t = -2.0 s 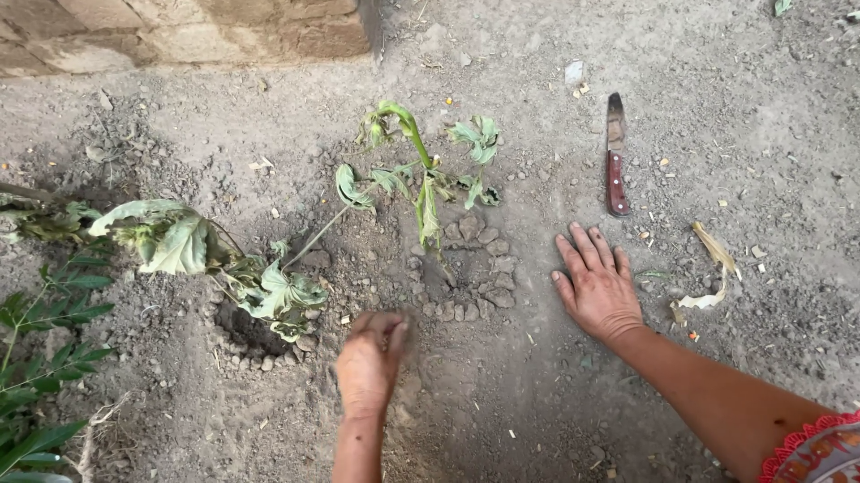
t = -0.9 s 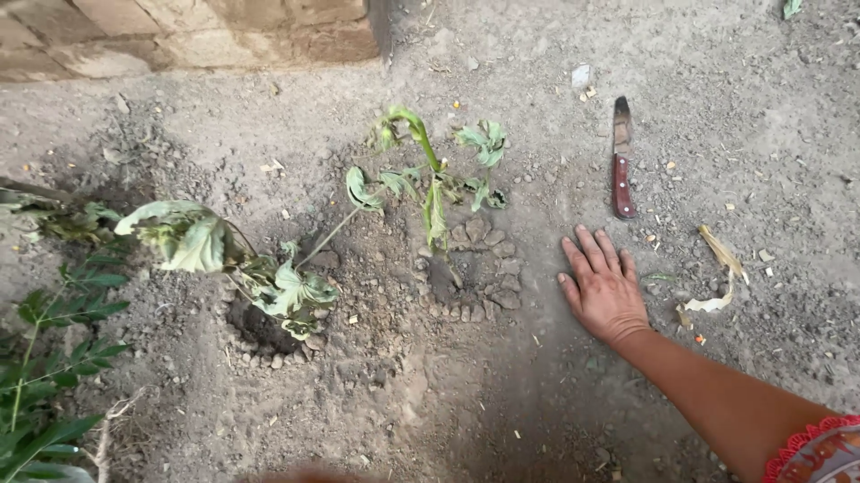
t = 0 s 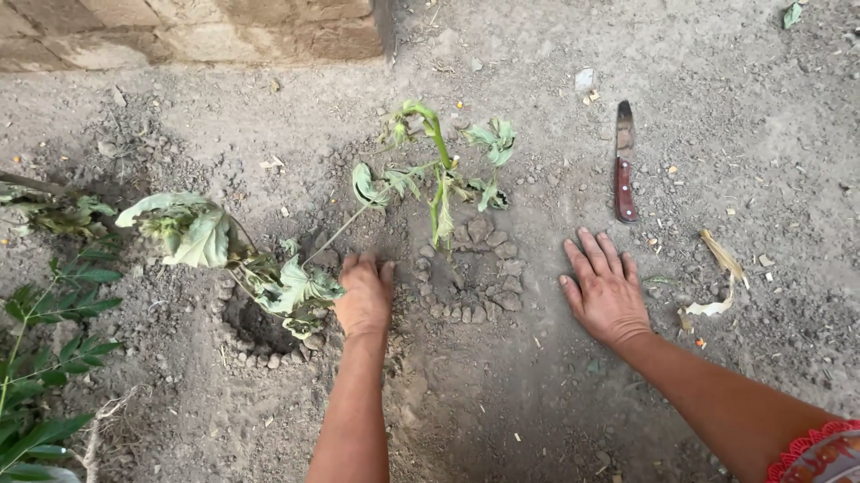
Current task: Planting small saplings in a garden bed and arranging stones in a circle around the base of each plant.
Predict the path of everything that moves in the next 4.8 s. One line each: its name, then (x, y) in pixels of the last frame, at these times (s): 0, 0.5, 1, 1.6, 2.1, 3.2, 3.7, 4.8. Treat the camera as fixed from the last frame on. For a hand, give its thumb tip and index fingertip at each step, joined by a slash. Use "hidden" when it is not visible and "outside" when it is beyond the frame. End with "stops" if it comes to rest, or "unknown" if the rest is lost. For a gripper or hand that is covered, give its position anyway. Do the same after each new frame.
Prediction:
left hand: (390, 266)/(376, 252) (386, 261)/(376, 257) (410, 254)/(407, 248) (428, 258)/(420, 257) (424, 257)/(414, 255) (487, 141)/(487, 116) (486, 163)/(481, 153) (406, 265)/(401, 252)

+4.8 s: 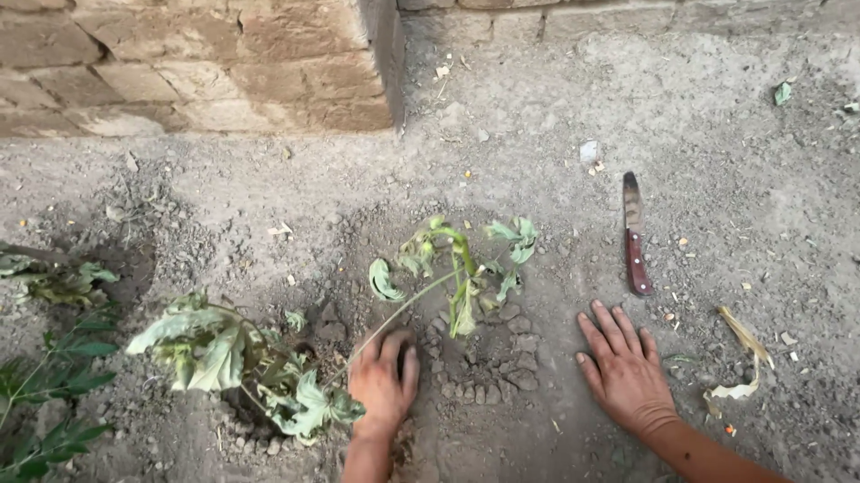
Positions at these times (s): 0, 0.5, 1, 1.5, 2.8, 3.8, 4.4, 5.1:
left hand: (412, 350)/(406, 336) (429, 410)/(427, 398) (452, 428)/(452, 402) (440, 349)/(440, 339) (440, 346)/(441, 334) (413, 369)/(411, 364) (423, 348)/(421, 343) (426, 325)/(425, 315)
right hand: (581, 359)/(583, 313) (585, 355)/(590, 314) (554, 435)/(553, 436) (597, 387)/(613, 344) stops

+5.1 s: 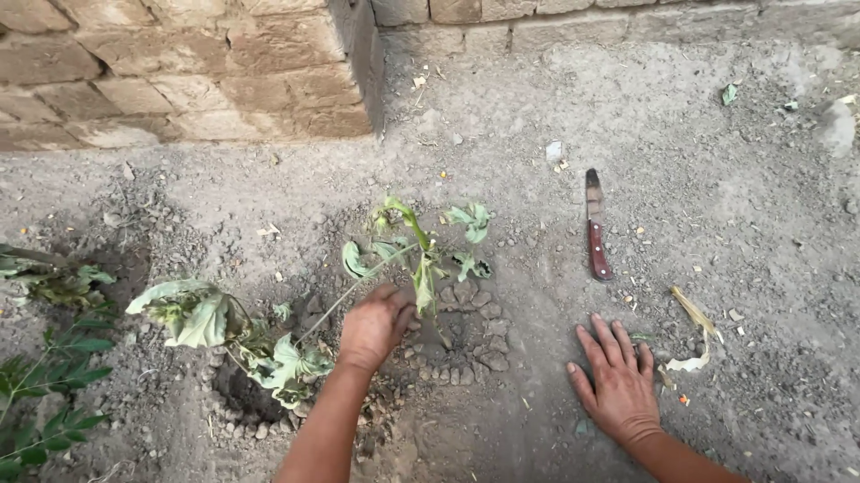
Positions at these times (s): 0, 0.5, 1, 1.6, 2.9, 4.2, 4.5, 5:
left hand: (409, 311)/(408, 302) (417, 331)/(422, 335) (426, 304)/(449, 310) (388, 326)/(416, 323) (387, 361)/(404, 338) (407, 362)/(403, 348) (374, 374)/(374, 364) (384, 413)/(370, 409)

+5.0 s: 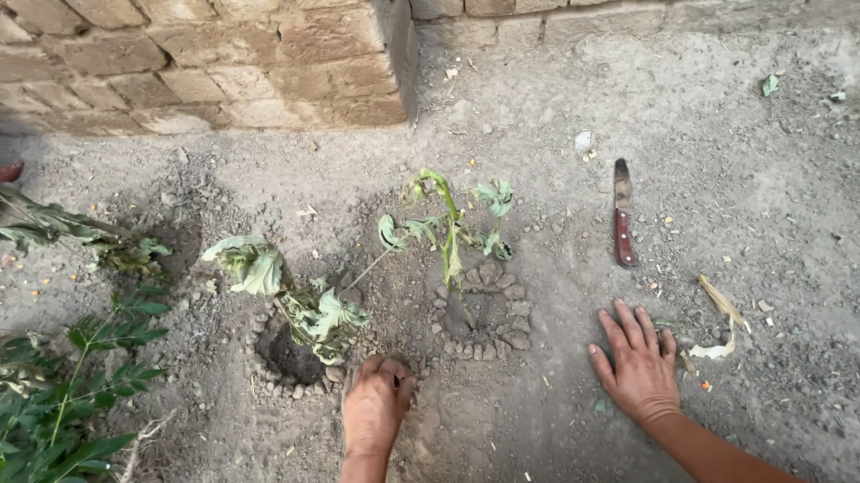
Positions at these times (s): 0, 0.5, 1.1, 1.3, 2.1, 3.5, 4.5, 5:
small grey-brown stone: hidden hidden hidden hidden hidden (376, 382) (419, 304) (434, 304)
left hand: (410, 381)/(397, 376) (378, 358)/(376, 359) (392, 371)/(387, 362) (386, 351)/(384, 347) (401, 339)/(396, 331) (383, 385)/(380, 382) (419, 307)/(418, 299) (439, 302)/(429, 299)

